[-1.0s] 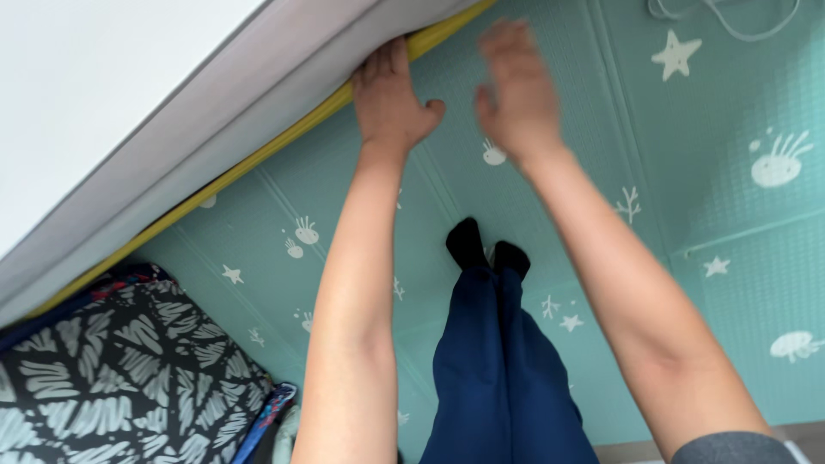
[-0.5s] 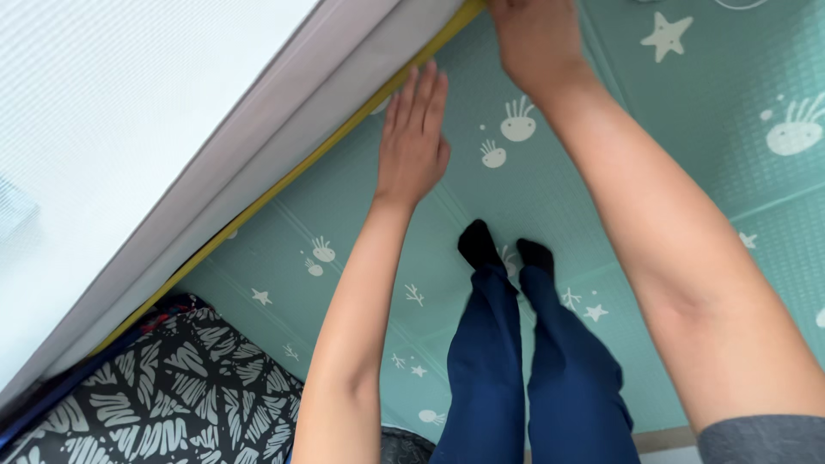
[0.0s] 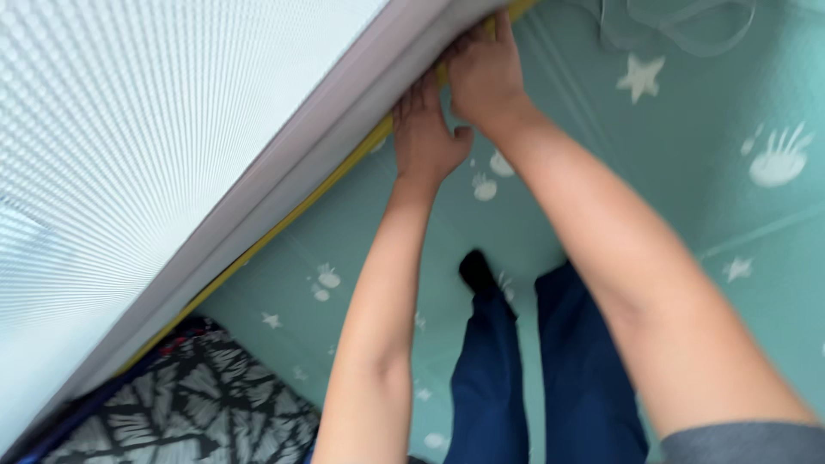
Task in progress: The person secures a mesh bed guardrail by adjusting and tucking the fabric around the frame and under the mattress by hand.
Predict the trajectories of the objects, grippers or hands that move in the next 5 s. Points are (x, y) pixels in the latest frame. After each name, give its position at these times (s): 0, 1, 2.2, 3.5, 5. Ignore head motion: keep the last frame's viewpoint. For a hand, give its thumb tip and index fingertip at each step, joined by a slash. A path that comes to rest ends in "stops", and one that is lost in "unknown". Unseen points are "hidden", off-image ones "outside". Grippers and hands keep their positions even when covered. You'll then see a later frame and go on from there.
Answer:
gray fabric edge: (338, 133) (361, 110) (417, 51) outside (370, 79)
left hand: (458, 126)/(423, 57) (487, 123)/(482, 58) (537, 38)/outside outside (587, 89)/(553, 47)
right hand: (463, 77)/(454, 53) (545, 5)/outside outside outside outside

